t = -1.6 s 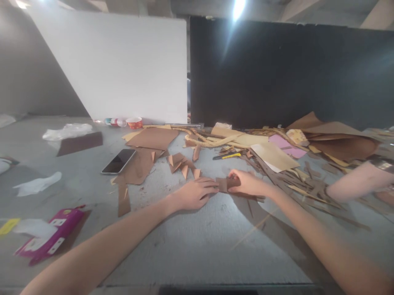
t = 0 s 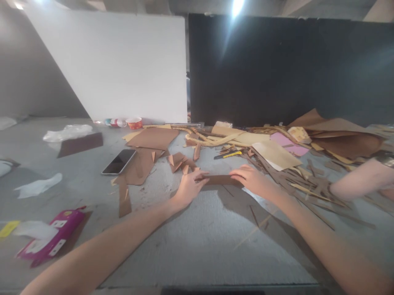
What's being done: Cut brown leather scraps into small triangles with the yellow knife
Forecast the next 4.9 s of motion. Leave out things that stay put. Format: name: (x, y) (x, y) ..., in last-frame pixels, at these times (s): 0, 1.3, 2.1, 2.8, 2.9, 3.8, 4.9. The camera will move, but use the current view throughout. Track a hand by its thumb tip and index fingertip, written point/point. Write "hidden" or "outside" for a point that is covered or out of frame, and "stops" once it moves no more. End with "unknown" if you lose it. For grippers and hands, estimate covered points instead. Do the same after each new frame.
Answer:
brown leather strip: (220, 180) (226, 184) (225, 183) (230, 180) stops
left hand: (207, 179)/(210, 175) (210, 188)/(213, 180) (198, 191)/(217, 191) (197, 190)/(214, 191) (197, 190)/(214, 190) (204, 189)/(219, 186) (202, 188)/(219, 186)
right hand: (234, 176)/(228, 178) (238, 174)/(238, 175) (225, 193)/(221, 189) (219, 194)/(216, 196) (220, 191)/(217, 195) (222, 182)/(223, 185) (224, 180)/(225, 183)

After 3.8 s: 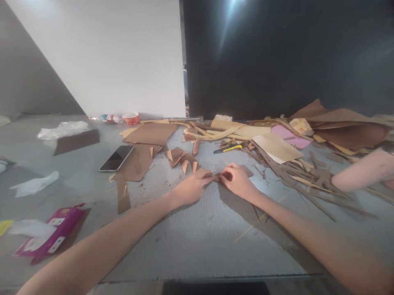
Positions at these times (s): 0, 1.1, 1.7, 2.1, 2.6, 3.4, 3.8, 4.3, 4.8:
left hand: (203, 184)/(218, 181) (201, 184)/(219, 180) (201, 185)/(217, 179) (204, 184)/(212, 180) (199, 185)/(207, 183) (199, 182)/(212, 180) (199, 184)/(214, 177) (202, 186)/(213, 179) (204, 186)/(216, 178)

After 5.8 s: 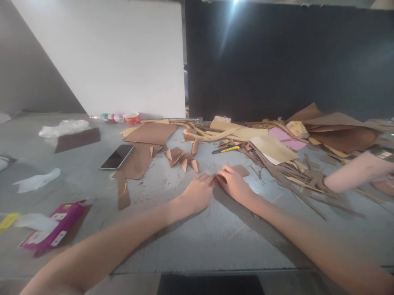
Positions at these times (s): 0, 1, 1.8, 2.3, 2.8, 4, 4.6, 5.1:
yellow utility knife: (228, 149) (228, 149) (230, 148) (226, 174) (221, 179) (221, 182) (224, 187) (234, 197)
brown leather strip: (227, 174) (219, 171) stops
left hand: (208, 190)/(216, 186) (200, 187)/(208, 183) (201, 190)/(213, 179) (200, 188)/(213, 180) stops
right hand: (220, 178)/(218, 181) (229, 156)/(225, 156) (230, 154)/(230, 151) (232, 185)/(226, 171) (225, 188)/(218, 174) (221, 186)/(214, 172) (225, 191)/(217, 176) (239, 200)/(228, 184)

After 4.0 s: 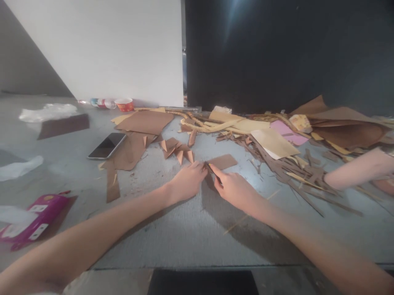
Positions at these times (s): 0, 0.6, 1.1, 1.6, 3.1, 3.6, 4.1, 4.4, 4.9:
yellow utility knife: (217, 176) (220, 182) (231, 192) (232, 150) (230, 144) stops
brown leather strip: (219, 163) (219, 163) (219, 164) (221, 169) (221, 179) (222, 178) (220, 179) stops
left hand: (197, 180)/(206, 173) (196, 180)/(206, 174) (196, 181)/(206, 174) (196, 180)/(206, 177) (208, 174)/(203, 180) (206, 171)/(203, 177) (206, 170)/(199, 179) stops
right hand: (217, 179)/(210, 165) (221, 185)/(213, 170) (236, 195)/(224, 178) (233, 155)/(227, 145) (210, 178)/(216, 178) (205, 174)/(209, 176) stops

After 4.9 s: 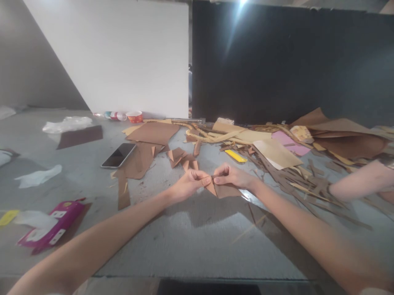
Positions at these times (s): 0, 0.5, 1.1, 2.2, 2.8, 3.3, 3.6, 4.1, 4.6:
brown leather strip: (224, 189) (225, 190) (227, 192) (227, 182) (224, 174) (224, 176) (223, 182) (222, 174) (223, 173)
small brown leather triangle: hidden hidden (212, 190) (207, 179) (199, 177) (193, 164) (189, 157) stops
left hand: (213, 180)/(206, 189) (213, 180)/(205, 189) (213, 182)/(211, 194) (209, 172)/(205, 180) (207, 170)/(206, 176) (200, 168)/(200, 160) (212, 176)/(209, 187) (210, 172)/(207, 182) (209, 170)/(208, 179)
right hand: (213, 183)/(218, 186) (214, 183)/(219, 186) (217, 185)/(220, 188) (215, 173)/(220, 178) (217, 162)/(220, 168) (214, 164)/(217, 170) (209, 169)/(212, 174) (216, 168)/(221, 172) (216, 166)/(220, 172)

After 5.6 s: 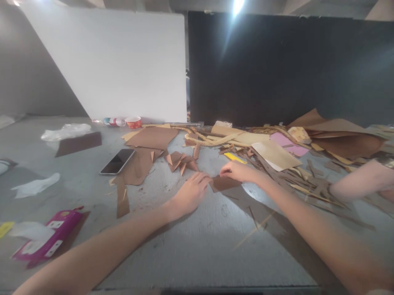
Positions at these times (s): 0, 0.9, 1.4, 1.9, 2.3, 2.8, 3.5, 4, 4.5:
right hand: (221, 177)/(223, 181) (217, 192)/(217, 192) (218, 188)/(217, 191) (221, 179)/(220, 184) (220, 179)/(221, 181) (220, 178)/(221, 181) (220, 179)/(221, 179) (220, 178)/(221, 180) (222, 184)/(217, 182)

